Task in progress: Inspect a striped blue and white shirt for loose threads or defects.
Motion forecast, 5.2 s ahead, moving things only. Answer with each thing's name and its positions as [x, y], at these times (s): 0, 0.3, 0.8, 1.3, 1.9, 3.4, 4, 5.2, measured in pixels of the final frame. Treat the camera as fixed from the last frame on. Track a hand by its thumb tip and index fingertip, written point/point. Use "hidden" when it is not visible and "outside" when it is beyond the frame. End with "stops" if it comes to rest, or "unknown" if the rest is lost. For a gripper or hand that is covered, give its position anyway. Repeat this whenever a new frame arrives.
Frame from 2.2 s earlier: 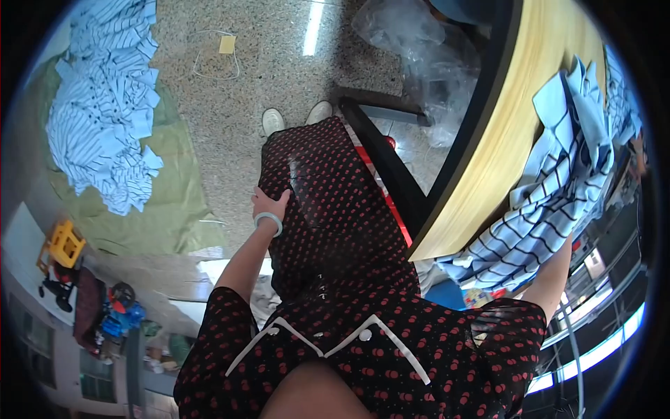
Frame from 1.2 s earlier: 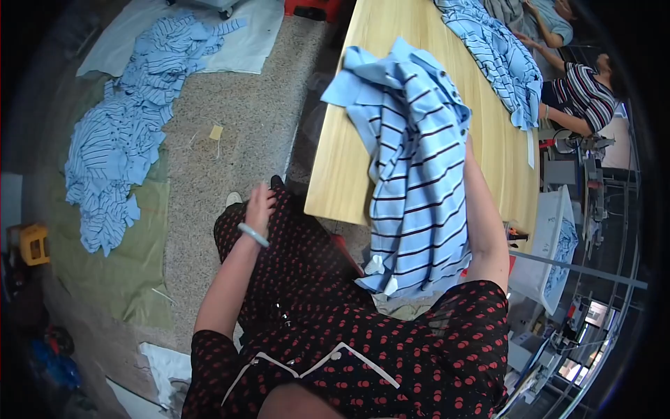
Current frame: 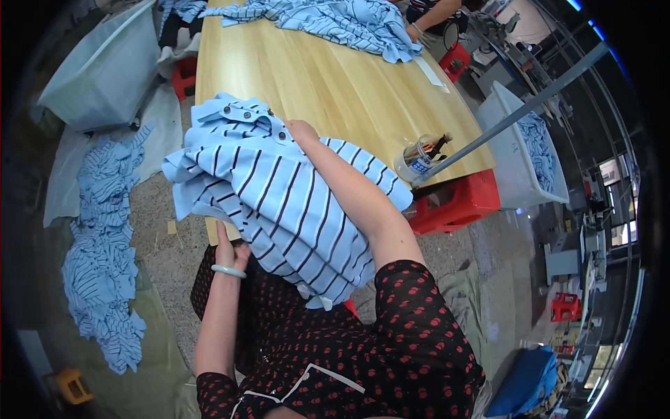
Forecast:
stack of blue striped polo shirts: [288, 199] [288, 199] [288, 199] [288, 199] [275, 216] [282, 229] [332, 287] [275, 296]
left hand: [216, 221]/[230, 218] [222, 220]/[237, 218] [224, 222]/[237, 219] [225, 220]/[235, 212] [205, 216]/[220, 210] [232, 225]/[240, 204] [288, 267]/[281, 245] [220, 231]/[221, 254]
right hand: [277, 121]/[281, 131] [284, 120]/[291, 127] [288, 119]/[293, 126] [282, 119]/[287, 129] [266, 128]/[271, 141] [258, 152]/[269, 161] [377, 212]/[366, 208] [235, 303]/[231, 297]

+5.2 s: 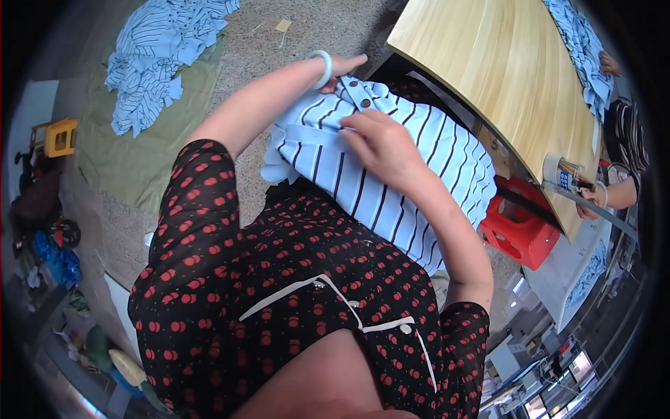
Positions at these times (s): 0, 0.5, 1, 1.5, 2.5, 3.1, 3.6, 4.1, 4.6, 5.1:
stack of blue striped polo shirts: [403, 168] [404, 157] [407, 157] [412, 149] [405, 156] [404, 157] [401, 147] [401, 152] [393, 147] [391, 153]
left hand: [370, 63]/[345, 82] [359, 70]/[341, 83] [316, 81]/[314, 80] [302, 109]/[307, 102] [307, 104]/[307, 115] [312, 93]/[314, 105] [318, 63]/[314, 90] [318, 76]/[320, 81] [311, 98]/[315, 104] [309, 98]/[304, 106]
right hand: [349, 135]/[348, 125] [290, 148]/[293, 144] [289, 173]/[290, 170] [323, 117]/[321, 113] [315, 115]/[312, 113] [311, 125]/[308, 124] [314, 142]/[312, 141] [311, 142]/[309, 141] [315, 116]/[307, 108] [321, 113]/[318, 106]

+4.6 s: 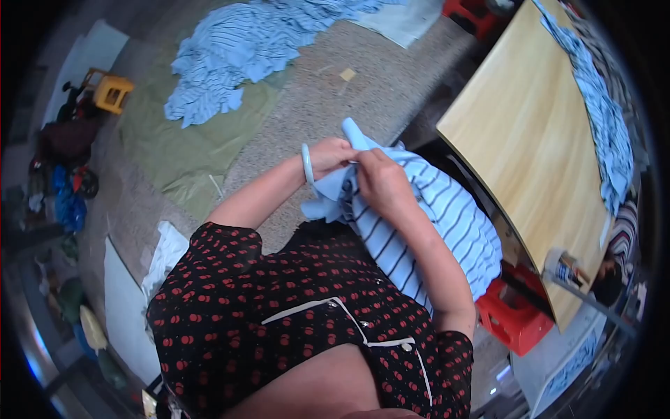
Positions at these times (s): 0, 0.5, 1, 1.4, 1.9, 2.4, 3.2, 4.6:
stack of blue striped polo shirts: [419, 215] [416, 219] [416, 222] [416, 221] [414, 220] [416, 220] [417, 222] [419, 234]
left hand: [360, 154]/[362, 160] [360, 153]/[354, 159] [355, 155]/[353, 164] [354, 165]/[346, 162] [349, 167]/[343, 165] [349, 164]/[344, 164] [343, 163]/[341, 163] [338, 188]/[344, 191]
right hand: [363, 171]/[357, 162] [368, 169]/[367, 163] [368, 165]/[367, 157] [367, 171]/[363, 160] [363, 171]/[360, 165] [366, 169]/[363, 165] [359, 171]/[359, 170] [455, 233]/[459, 221]

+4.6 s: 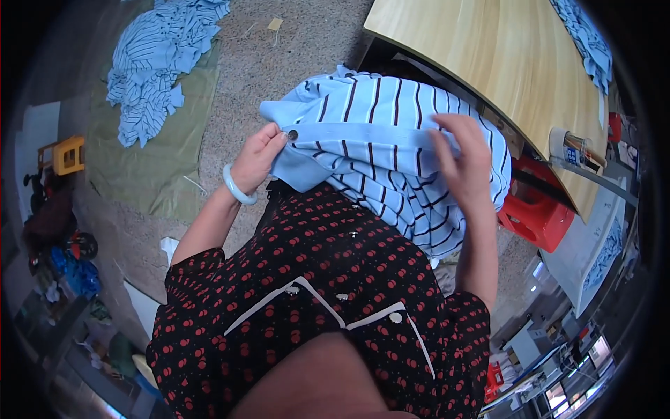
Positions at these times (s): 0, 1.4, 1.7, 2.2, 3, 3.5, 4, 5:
left hand: [286, 134]/[295, 135] [334, 100]/[326, 96] [345, 104]/[343, 107] [347, 104]/[338, 105] [345, 112]/[338, 111] [336, 114]/[332, 105] [334, 108]/[332, 104] [371, 115]/[365, 101]
right hand: [433, 138]/[433, 123] [353, 134]/[354, 124] [353, 128]/[354, 120] [354, 123]/[350, 112] [360, 117]/[356, 104] [356, 116]/[352, 105] [356, 114]/[352, 103] [382, 139]/[385, 129]

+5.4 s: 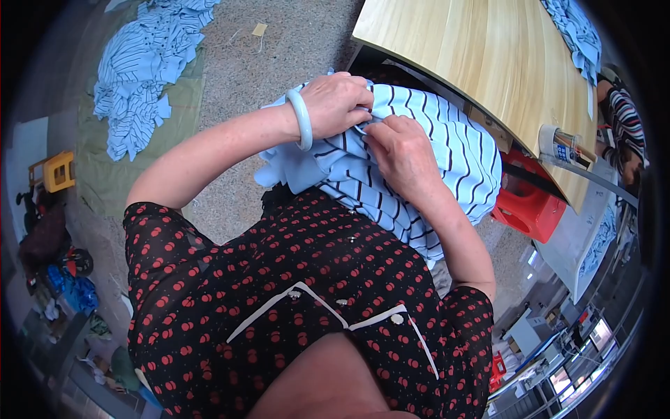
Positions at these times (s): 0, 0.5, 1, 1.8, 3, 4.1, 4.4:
stack of blue striped polo shirts: [396, 157] [394, 160] [394, 159] [394, 159] [393, 160] [428, 162] [421, 164]
left hand: [366, 118]/[363, 109] [367, 115]/[357, 116] [368, 118]/[358, 116] [369, 116]/[355, 123] stops
right hand: [375, 141]/[373, 135] [380, 138]/[373, 127] [374, 139]/[370, 128] [380, 130]/[380, 118] [376, 133]/[373, 124] stops

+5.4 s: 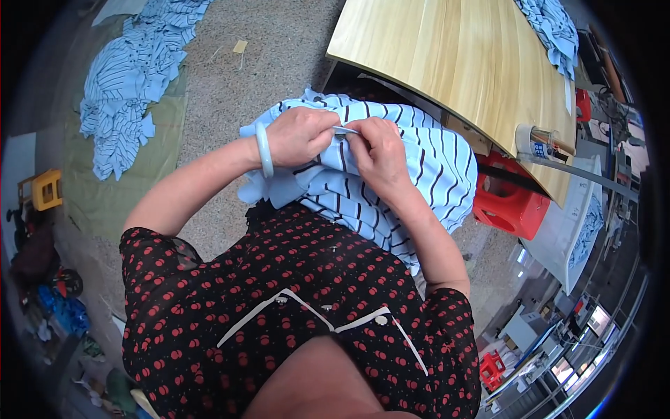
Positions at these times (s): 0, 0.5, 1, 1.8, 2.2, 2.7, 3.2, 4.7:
left hand: [328, 132]/[327, 130] [325, 140]/[323, 145] [323, 132]/[321, 134] [351, 138]/[338, 131] [358, 142]/[345, 132] [360, 137]/[347, 138] [361, 137]/[350, 136] [349, 136]/[344, 134]
right hand: [355, 137]/[353, 131] [344, 141]/[346, 137] [341, 134]/[343, 133] [366, 163]/[366, 156] [373, 158]/[369, 152] [373, 153]/[369, 148] [368, 152]/[363, 143] [370, 143]/[369, 136]

